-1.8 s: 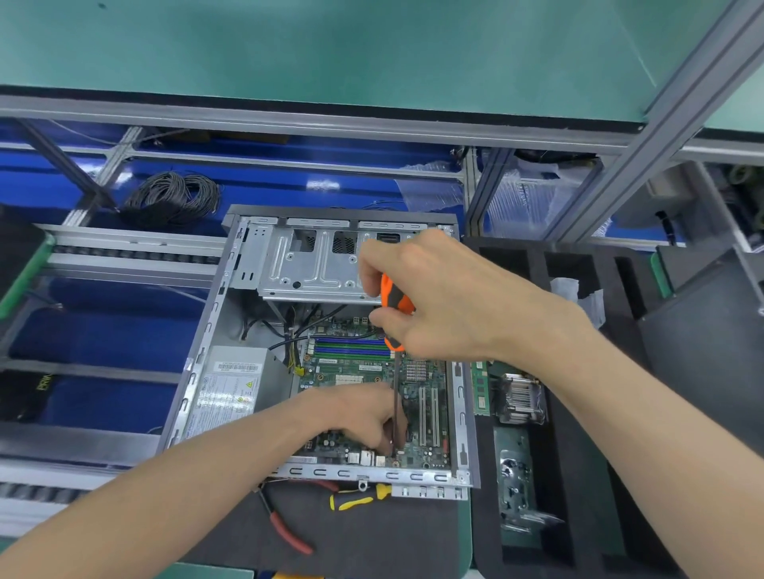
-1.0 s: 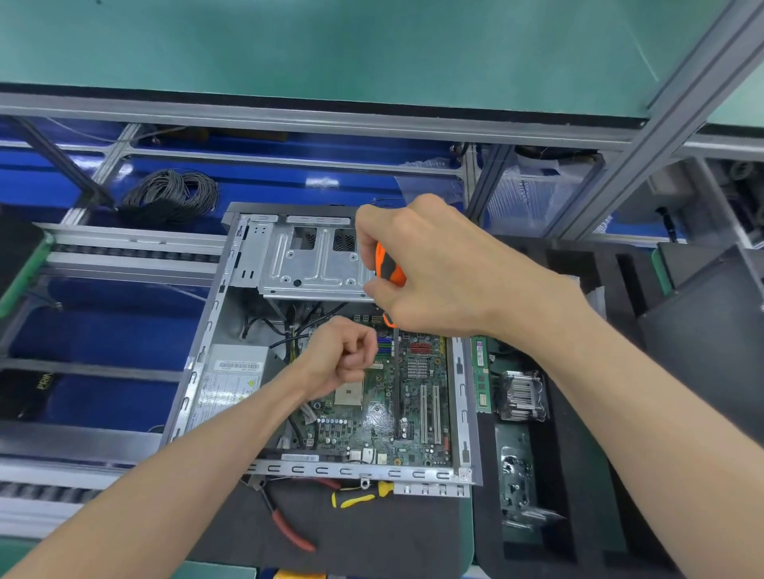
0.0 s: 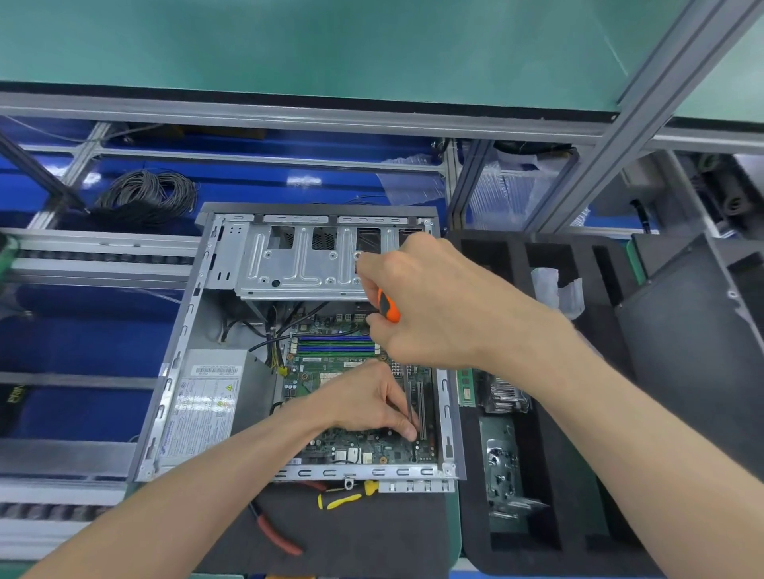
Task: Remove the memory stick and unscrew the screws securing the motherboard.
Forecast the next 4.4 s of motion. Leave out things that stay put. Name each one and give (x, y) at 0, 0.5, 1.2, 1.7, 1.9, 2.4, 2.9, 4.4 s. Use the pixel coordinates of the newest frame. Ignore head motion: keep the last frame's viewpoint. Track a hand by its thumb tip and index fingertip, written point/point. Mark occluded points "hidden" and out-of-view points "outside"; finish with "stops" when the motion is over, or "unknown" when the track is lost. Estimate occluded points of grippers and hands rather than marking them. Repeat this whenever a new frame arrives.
long screwdriver with orange and black handle: (389, 309) (397, 316) (431, 358) (418, 380) (415, 410) (417, 427) (421, 428) (432, 400)
left hand: (419, 434)/(423, 423) (421, 436)/(427, 423) (424, 442)/(432, 438) (420, 442)/(410, 439) (421, 442)/(407, 444) (422, 445)/(398, 443) (423, 452)/(423, 452) (420, 445)/(410, 448)
right hand: (376, 314)/(386, 299) (382, 319)/(394, 305) (402, 370)/(407, 367) (407, 392)/(392, 383) (374, 353)/(405, 360) (401, 395)/(410, 388) (427, 411)/(408, 410) (394, 403)/(428, 381)

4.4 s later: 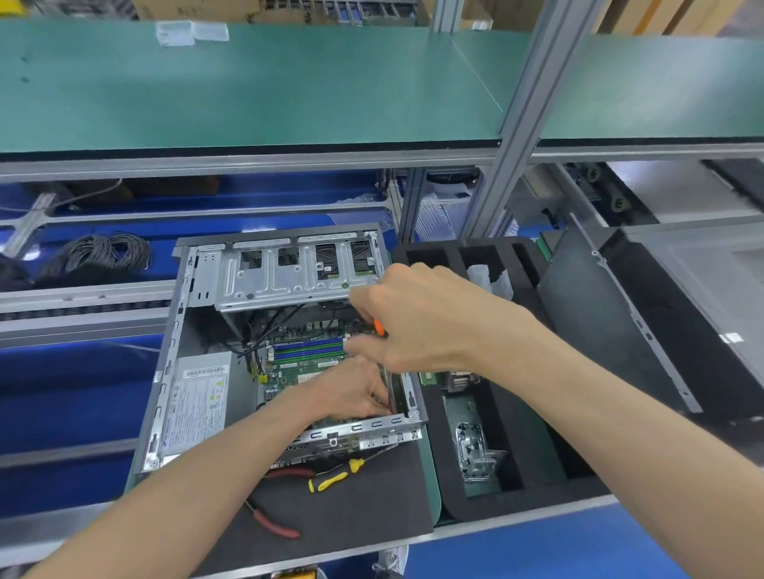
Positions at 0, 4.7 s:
long screwdriver with orange and black handle: (380, 328) (367, 319)
left hand: (389, 407)/(381, 413) (368, 414)/(390, 418)
right hand: (354, 334)/(376, 317) (369, 322)/(352, 320)

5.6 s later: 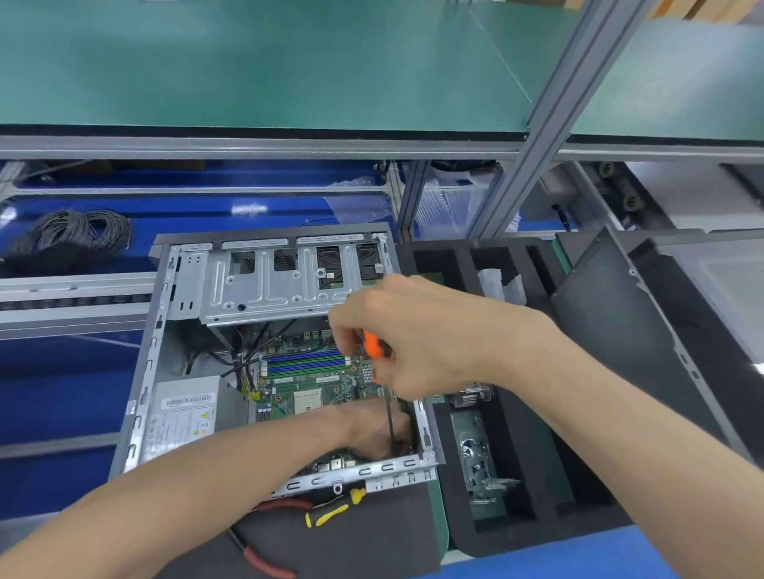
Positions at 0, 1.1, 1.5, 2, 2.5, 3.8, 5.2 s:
long screwdriver with orange and black handle: (377, 350) (405, 328) (387, 329) (388, 334) (385, 329) (263, 276) (125, 366)
left hand: (383, 437)/(389, 450) (358, 430)/(358, 431) (353, 437)/(347, 433) (344, 445)/(330, 439) (369, 442)/(335, 431) (286, 359)/(295, 354) (220, 420)/(220, 420)
right hand: (383, 358)/(355, 353) (407, 332)/(396, 315) (393, 340)/(379, 324) (391, 345)/(379, 328) (386, 304)/(377, 287) (223, 295)/(260, 304) (91, 390)/(38, 335)

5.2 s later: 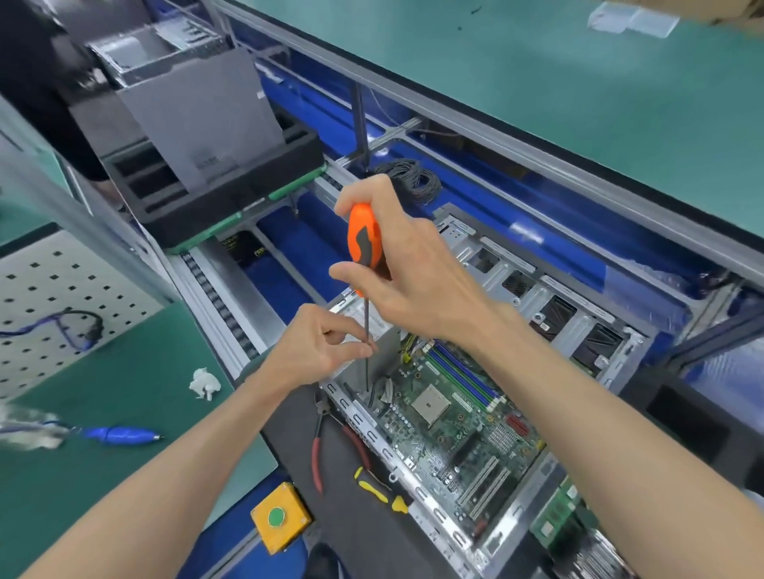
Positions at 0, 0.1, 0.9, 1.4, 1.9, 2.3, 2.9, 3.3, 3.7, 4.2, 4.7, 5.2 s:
long screwdriver with orange and black handle: (364, 258) (358, 263) (347, 289) (334, 292) (333, 295) (351, 358) (350, 311) (352, 352) (349, 356) (345, 306) stops
left hand: (375, 344)/(375, 344) (369, 347)/(368, 350) (365, 360)/(363, 357) (366, 368)/(369, 358) (362, 374)/(361, 372) (363, 373)/(362, 372) (366, 375)/(367, 372) (366, 377)/(369, 377) stops
right hand: (341, 256)/(348, 207) (336, 262)/(341, 215) (327, 289)/(332, 249) (314, 296)/(324, 280) (322, 299)/(322, 296) (309, 295)/(324, 286) (347, 321)/(332, 314) (324, 302)/(331, 298) (307, 296)/(327, 285) (339, 313)/(331, 306) (338, 313)/(336, 307) (346, 315)/(331, 313)

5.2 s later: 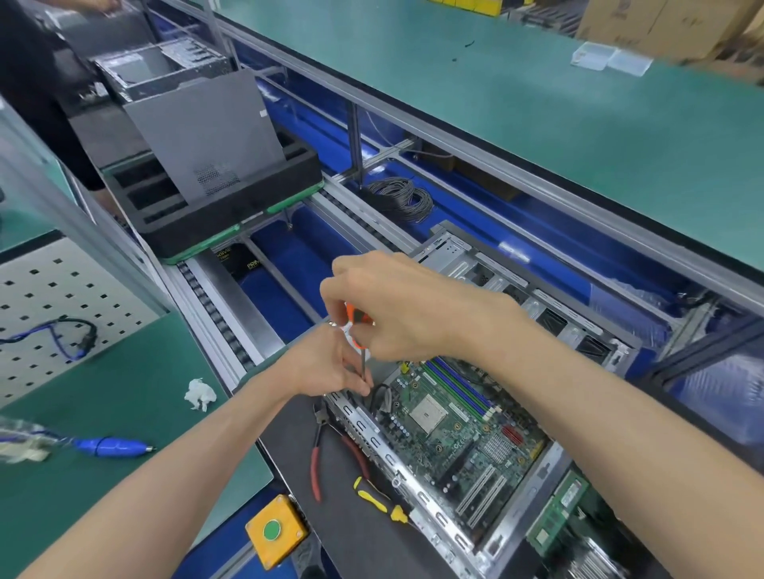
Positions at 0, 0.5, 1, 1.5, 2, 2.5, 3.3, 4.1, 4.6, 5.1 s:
long screwdriver with orange and black handle: (357, 319) (357, 330) (359, 327) (360, 328) (358, 306) (371, 275) (391, 209) (419, 222) (362, 260) (385, 367)
left hand: (368, 389)/(371, 381) (369, 389)/(371, 381) (371, 388)/(372, 382) (370, 387)/(372, 380) (372, 387)/(369, 380) (375, 380)/(381, 367) (384, 369)/(372, 360) (446, 333)/(447, 340) (387, 342)/(360, 361) (389, 324)/(343, 338)
right hand: (357, 321)/(344, 319) (362, 335)/(336, 328) (361, 330)/(343, 319) (363, 329)/(343, 323) (337, 317)/(354, 297) (341, 272)/(379, 270) (353, 197)/(405, 201) (377, 217)/(424, 213) (396, 281)/(394, 277) (407, 370)/(418, 369)

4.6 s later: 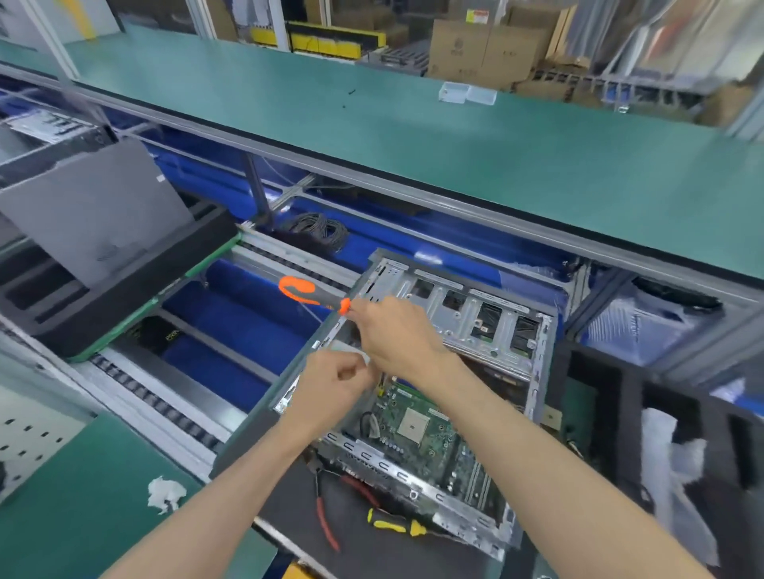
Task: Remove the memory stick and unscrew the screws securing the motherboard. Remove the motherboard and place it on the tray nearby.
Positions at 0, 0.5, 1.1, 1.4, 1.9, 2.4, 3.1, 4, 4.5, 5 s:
long screwdriver with orange and black handle: (334, 302) (390, 385) (348, 513) (357, 518) (356, 527) stops
left hand: (373, 369)/(352, 394) (374, 352)/(336, 377) (380, 385)/(336, 407) (385, 396)/(345, 415) (464, 442)/(422, 452) (654, 544)/(595, 545) (704, 569)/outside (554, 379)/(563, 421) (435, 363)/(429, 371) (390, 391)/(386, 391)
right hand: (364, 312)/(359, 309) (395, 388)/(403, 385) (372, 566)/(373, 553) (383, 545)/(384, 536) (377, 551)/(382, 544) outside (613, 551)/(590, 544) outside (586, 444)/(585, 468) (426, 427)/(428, 416)

